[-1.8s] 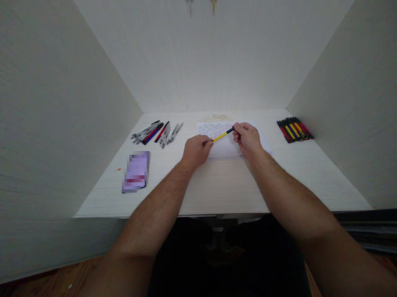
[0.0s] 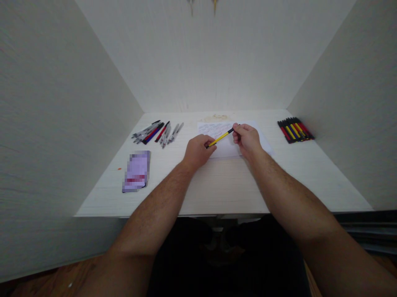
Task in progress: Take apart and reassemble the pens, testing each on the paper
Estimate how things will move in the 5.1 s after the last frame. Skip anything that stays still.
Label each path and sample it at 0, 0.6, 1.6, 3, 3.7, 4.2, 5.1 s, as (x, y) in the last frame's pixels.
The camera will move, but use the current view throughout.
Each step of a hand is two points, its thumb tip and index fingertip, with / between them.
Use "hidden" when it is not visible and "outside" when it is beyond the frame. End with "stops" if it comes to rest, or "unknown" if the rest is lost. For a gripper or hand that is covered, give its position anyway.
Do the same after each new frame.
right hand: (232, 121)/(238, 132) (232, 123)/(234, 128) (228, 125)/(234, 132) (227, 128)/(231, 130) (229, 131)/(230, 126) (228, 132)/(228, 126) (228, 134)/(231, 126)

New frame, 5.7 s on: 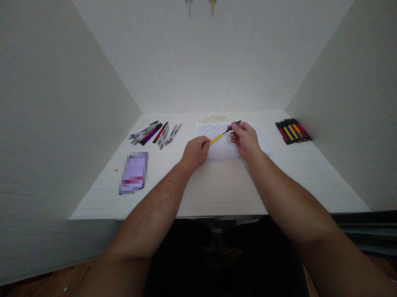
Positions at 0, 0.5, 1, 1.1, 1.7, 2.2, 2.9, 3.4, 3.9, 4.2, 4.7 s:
black pen grip and tip section: (234, 125) (244, 122) (230, 129) (231, 130) (235, 127) (240, 125) (229, 133) (225, 137) (217, 146) stops
thin ink refill: (224, 133) (225, 131) (219, 125) (224, 127) (225, 133) (230, 131) (220, 140) (209, 131) (210, 131) (215, 133) (223, 136)
left hand: (208, 144)/(212, 144) (207, 144)/(211, 144) (205, 142)/(208, 141) (207, 143)/(211, 143) (209, 146)/(213, 145) (207, 144)/(208, 142) (217, 145)/(217, 145) (206, 142)/(207, 142) (207, 142)/(207, 143) (211, 144)/(211, 145) (214, 147)/(216, 147)
right hand: (231, 125)/(234, 126) (243, 115)/(245, 122) (226, 130)/(228, 129) (226, 131)/(227, 128) (230, 124)/(232, 127) (236, 122)/(238, 125) (222, 132)/(225, 135) (220, 140)/(223, 139) (215, 148)/(219, 143) (219, 138)/(220, 137) (230, 129)/(231, 127)

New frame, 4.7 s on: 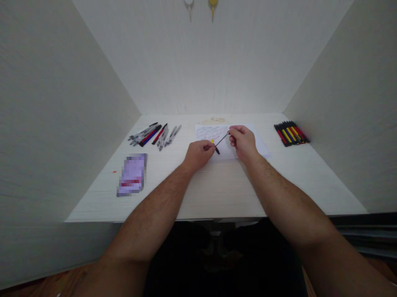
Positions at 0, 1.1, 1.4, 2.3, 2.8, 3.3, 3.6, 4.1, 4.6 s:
left hand: (213, 149)/(215, 149) (213, 146)/(213, 148) (215, 147)/(216, 150) (198, 144)/(198, 142) (198, 145)/(198, 144) stops
right hand: (229, 131)/(231, 129) (219, 141)/(219, 139) (217, 139)/(223, 142) (240, 138)/(237, 140) (244, 137)/(241, 137) (244, 137)/(241, 137) (243, 136)/(241, 137) (243, 138)/(241, 137) (240, 139)/(240, 138)

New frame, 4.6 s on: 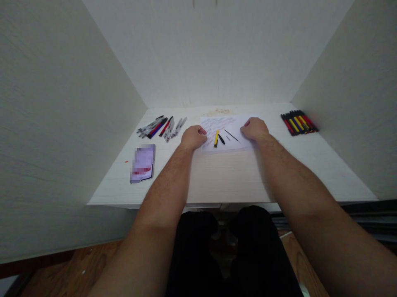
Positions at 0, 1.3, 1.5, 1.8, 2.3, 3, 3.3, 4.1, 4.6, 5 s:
yellow pen barrel: (216, 139) (216, 139) (216, 139) (216, 137) (213, 135) (213, 134) (212, 130) (211, 127) (212, 128) (214, 130)
thin ink refill: (231, 135) (231, 135) (231, 135) (231, 135) (231, 135) (231, 131) (232, 131) (231, 132) (233, 125) (238, 118)
left hand: (204, 139)/(205, 134) (203, 139)/(205, 136) (205, 136)/(206, 135) (217, 140)/(213, 136) (214, 141)/(212, 137) (209, 140)/(210, 137) (209, 138)/(210, 137) (214, 132)/(211, 131) (215, 133)/(214, 133) (216, 135)/(218, 135)
right hand: (245, 129)/(245, 128) (243, 130)/(244, 129) (243, 127)/(243, 128) (236, 129)/(235, 130) (233, 133)/(233, 133) (234, 134)/(233, 134) (233, 134)/(233, 134) (236, 132)/(233, 133) (237, 128)/(233, 129) (237, 119)/(238, 120)

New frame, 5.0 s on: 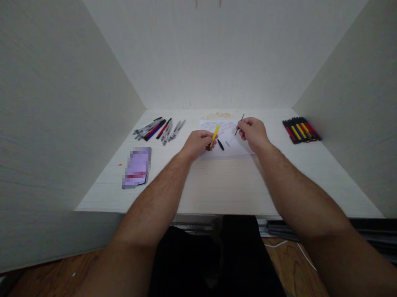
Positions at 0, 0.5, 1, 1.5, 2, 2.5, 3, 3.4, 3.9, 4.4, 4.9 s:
thin ink refill: (239, 125) (240, 123) (231, 128) (229, 132) (228, 132) (227, 133) (227, 131) (225, 127) (224, 128) (225, 128) (227, 129)
small pen spring: (228, 144) (228, 144) (228, 144) (228, 144) (228, 144) (228, 144) (228, 144) (228, 144) (230, 137) (234, 131) (237, 123)
right hand: (238, 125)/(239, 126) (241, 116)/(244, 121) (232, 123)/(234, 125) (230, 127)/(232, 127) (228, 127)/(232, 129) (227, 128)/(231, 130) (226, 130)/(228, 128) (229, 136)/(228, 133) (229, 142)/(229, 143) (232, 135)/(229, 134) (239, 121)/(239, 119)

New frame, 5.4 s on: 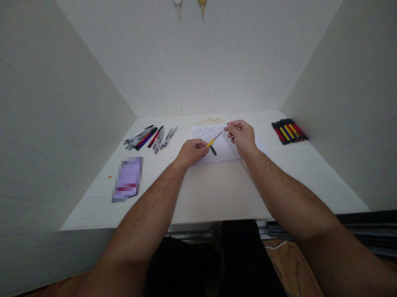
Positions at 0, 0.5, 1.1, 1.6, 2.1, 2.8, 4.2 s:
black pen grip and tip section: (213, 150) (213, 150) (213, 150) (213, 150) (217, 148) (221, 132) (225, 128)
thin ink refill: (218, 135) (218, 137) (217, 138) (215, 131) (212, 130) (210, 129) (216, 133)
right hand: (227, 127)/(228, 125) (223, 130)/(223, 127) (218, 135)/(219, 136) (218, 137)/(218, 136) (216, 146)/(218, 147) (220, 133)/(221, 134) (224, 128)/(227, 130)

